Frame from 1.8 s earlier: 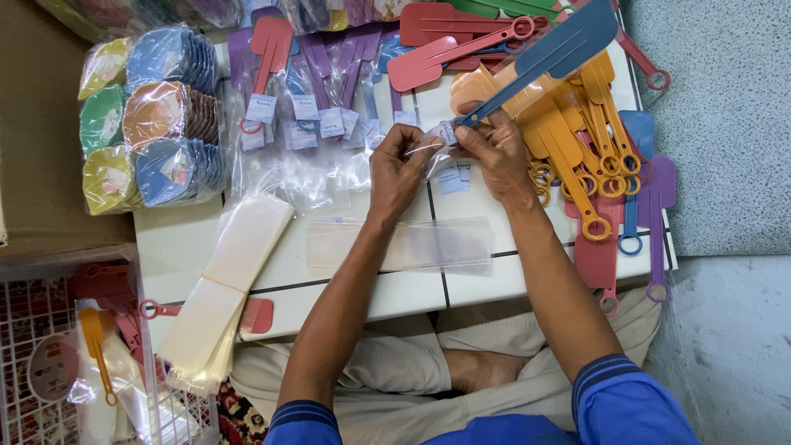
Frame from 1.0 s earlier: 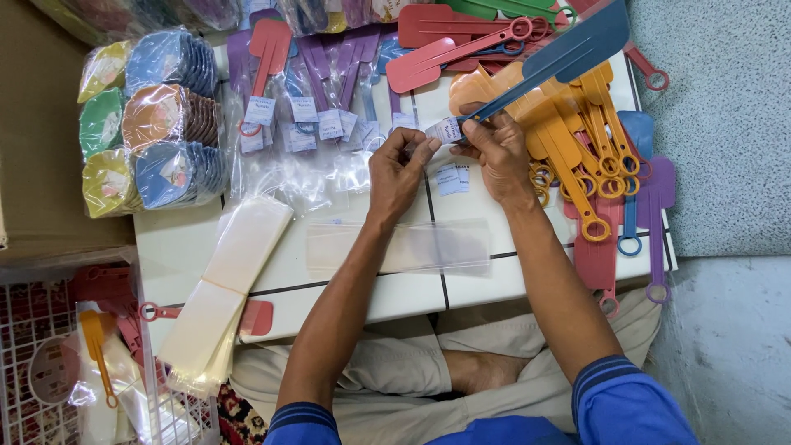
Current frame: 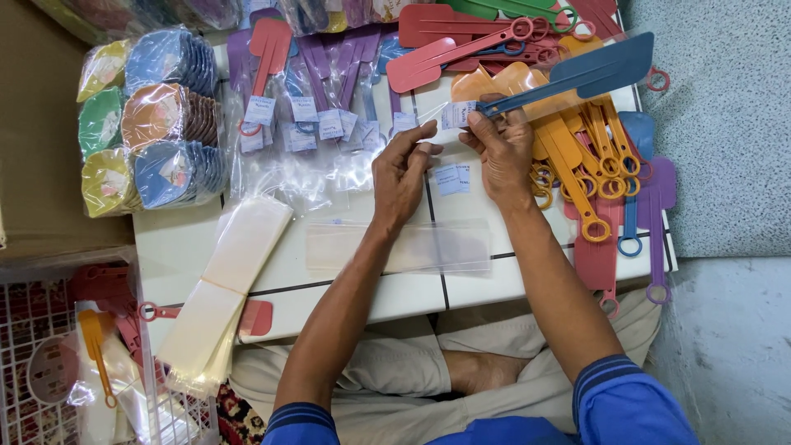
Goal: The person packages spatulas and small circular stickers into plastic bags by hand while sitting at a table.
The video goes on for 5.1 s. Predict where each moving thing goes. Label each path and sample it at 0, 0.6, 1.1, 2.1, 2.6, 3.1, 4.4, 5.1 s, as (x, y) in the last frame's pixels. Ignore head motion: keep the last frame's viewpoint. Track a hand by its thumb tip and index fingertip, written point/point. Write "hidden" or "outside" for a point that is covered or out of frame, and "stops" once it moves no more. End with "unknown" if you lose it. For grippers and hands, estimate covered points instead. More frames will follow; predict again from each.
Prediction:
blue spatula in clear plastic bag: (562, 82) (556, 77) (551, 76) (544, 76) (543, 84) stops
left hand: (425, 145)/(434, 122) (440, 147)/(443, 124) (442, 143)/(443, 127) (448, 152)/(453, 129) (442, 144)/(447, 128) (443, 146)/(446, 124) (448, 152)/(447, 121) (452, 153)/(450, 123)
right hand: (472, 114)/(482, 98) (466, 117)/(477, 101) (466, 119)/(473, 100) (471, 113)/(466, 102) (488, 110)/(478, 96) (486, 111)/(477, 98) (485, 109)/(473, 100) (479, 114)/(471, 100)

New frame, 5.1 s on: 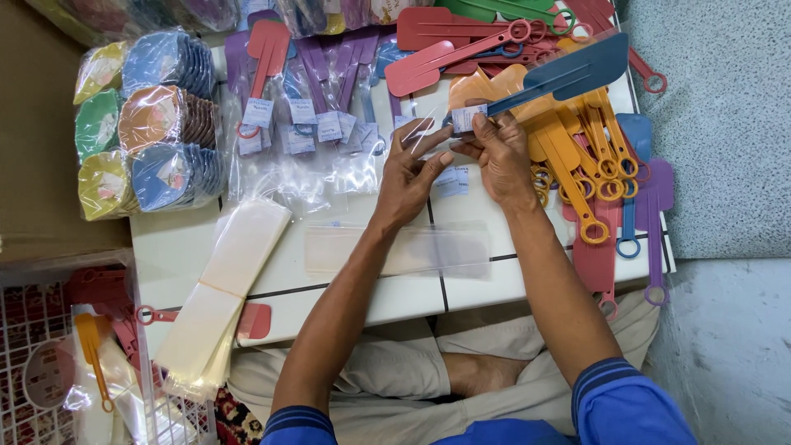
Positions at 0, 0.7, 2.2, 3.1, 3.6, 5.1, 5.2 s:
blue spatula in clear plastic bag: (540, 85) (534, 86) (246, 82) (244, 94) stops
small white paper label: (468, 119) (481, 113) hidden (248, 132) stops
red plastic spatula: (451, 57) (451, 57) (451, 57) (451, 57) (459, 55) (462, 118) (462, 119)
left hand: (451, 155)/(449, 125) (441, 145)/(447, 130) (305, 116)/(256, 95) (441, 157)/(439, 156) (425, 81)/(425, 48) (435, 226)/(437, 221) (433, 220)/(436, 218)
right hand: (478, 116)/(470, 103) (474, 115)/(473, 101) (468, 126)/(457, 104) (471, 119)/(459, 103) (461, 129)/(452, 113) (456, 127)/(451, 120) (456, 128)/(451, 121)

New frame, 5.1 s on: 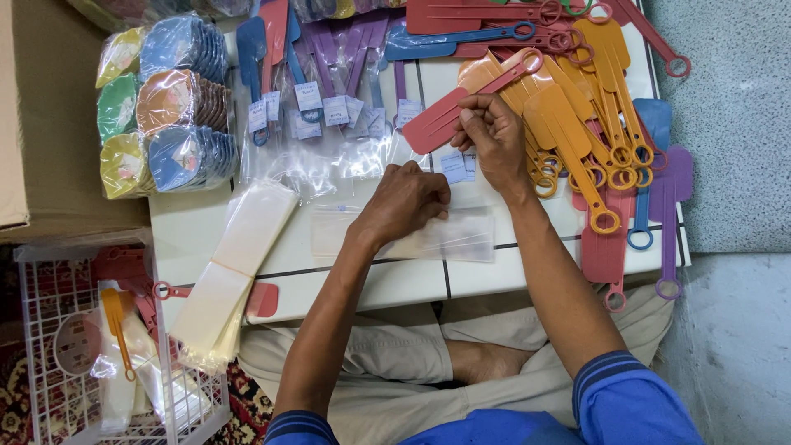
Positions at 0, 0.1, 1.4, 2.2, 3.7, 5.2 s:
red plastic spatula: (470, 103) (470, 103) (471, 99) (467, 100) (477, 84) (388, 109)
clear plastic sleeve bag: (405, 232) (406, 232) (466, 87) (492, 73) (526, 74) (530, 73)
left hand: (441, 212)/(442, 208) (438, 206)/(441, 204) (431, 130)/(431, 119) (433, 127)/(431, 101) (437, 125)/(436, 116) (374, 104)/(379, 88)
right hand: (463, 112)/(459, 105) (464, 113)/(459, 106) (490, 97)/(503, 73) (479, 102)/(487, 88) (475, 108)/(483, 93) (470, 105)/(479, 97)

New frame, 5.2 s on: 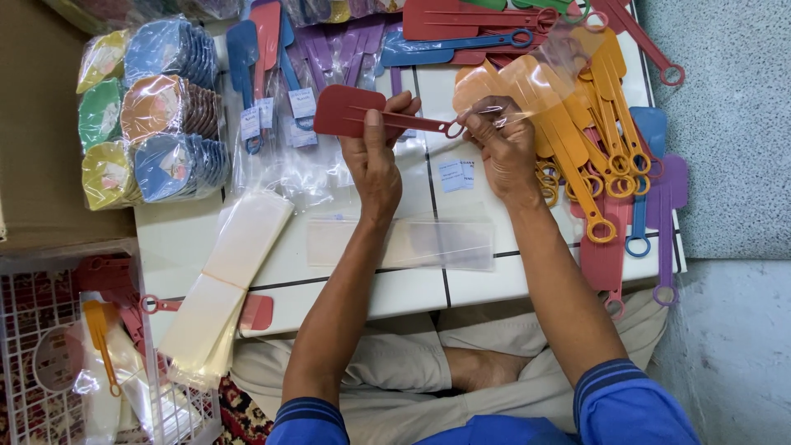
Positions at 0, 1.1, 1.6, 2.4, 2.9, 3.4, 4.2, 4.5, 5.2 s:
red plastic spatula: (387, 119) (427, 144) (429, 143) (428, 143) (427, 142) (431, 143) (423, 141) stops
clear plastic sleeve bag: (529, 82) (549, 73) (556, 80) (552, 81) (552, 77) stops
left hand: (372, 113)/(377, 97) (455, 137)/(433, 90) (459, 137)/(436, 91) (456, 136)/(433, 91) (454, 137)/(430, 90) (463, 143)/(439, 91) (453, 137)/(425, 89) stops
right hand: (468, 113)/(477, 105) (494, 99)/(498, 93) (493, 97)/(499, 94) (496, 98)/(498, 95) (493, 102)/(493, 93) (483, 104)/(483, 100) (497, 98)/(499, 91) stops

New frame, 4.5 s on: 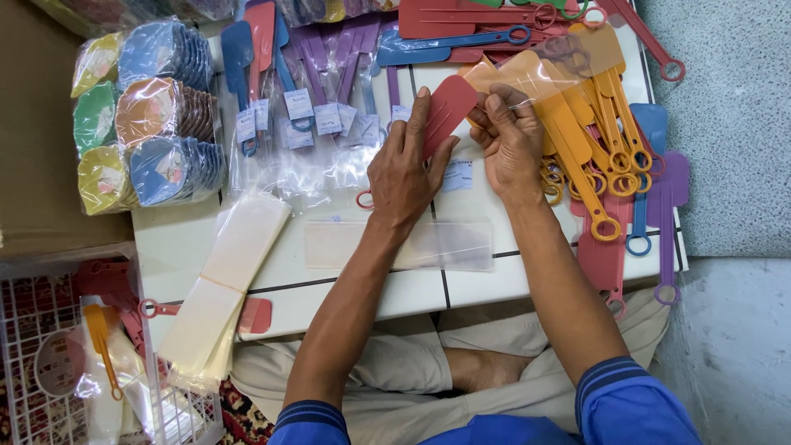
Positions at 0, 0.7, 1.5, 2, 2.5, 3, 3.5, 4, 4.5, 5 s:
red plastic spatula: (421, 140) (420, 141) (422, 143) (421, 153) (412, 155) (414, 153) (416, 154) (418, 153) (424, 150) (438, 130)
left hand: (453, 136)/(422, 89) (451, 135)/(420, 89) (452, 138)/(424, 90) (452, 158)/(433, 101) (442, 152)/(424, 100) (441, 145)/(421, 97) (445, 148)/(428, 100) (444, 144)/(425, 96) (453, 144)/(428, 90) (453, 144)/(431, 113)
right hand: (492, 98)/(494, 89) (490, 99)/(492, 90) (494, 98)/(492, 90) (495, 98)/(492, 94) (488, 99)/(489, 99) (491, 97)/(489, 99) (491, 99)/(486, 103) (487, 101)/(483, 98) (462, 113)/(466, 101) (469, 106)/(473, 98)

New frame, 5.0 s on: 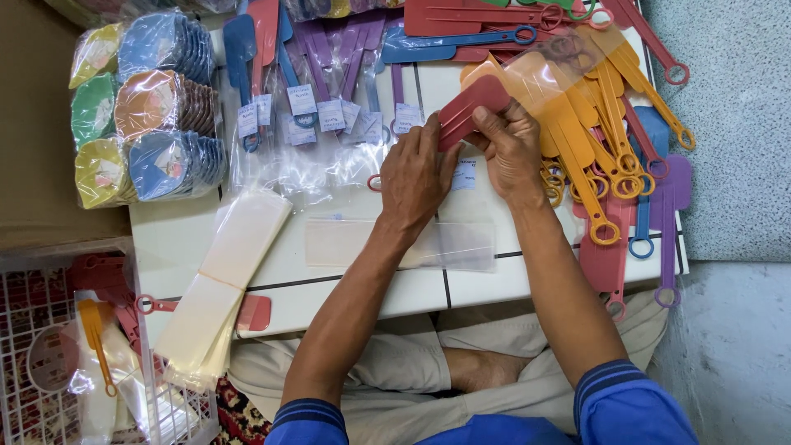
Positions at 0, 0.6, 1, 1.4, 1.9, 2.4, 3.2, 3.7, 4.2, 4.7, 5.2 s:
red plastic spatula: (444, 130) (444, 131) (442, 133) (449, 136) (465, 127) (485, 113) (499, 100) (520, 95) (549, 86) (558, 78) (577, 70)
clear plastic sleeve bag: (548, 74) (548, 73) (547, 77) (547, 80) (543, 86) (534, 82) (554, 88) (572, 83) (568, 82) (566, 78) (562, 77)
left hand: (458, 144)/(437, 113) (453, 149)/(435, 121) (453, 151)/(438, 131) (455, 156)/(445, 125) (462, 154)/(440, 117) (448, 141)/(437, 120) (425, 129)/(401, 89) (425, 127)/(422, 108) (448, 128)/(445, 108) (457, 133)/(453, 112) (457, 135)/(461, 115)
right hand: (475, 106)/(479, 98) (487, 101)/(480, 108) (506, 103)/(503, 83) (493, 104)/(495, 99) (496, 104)/(495, 98) (492, 104)/(486, 93) (509, 97)/(507, 79) (509, 98)/(511, 79) (504, 99)/(503, 82) (495, 104)/(493, 89) (470, 116)/(469, 103)

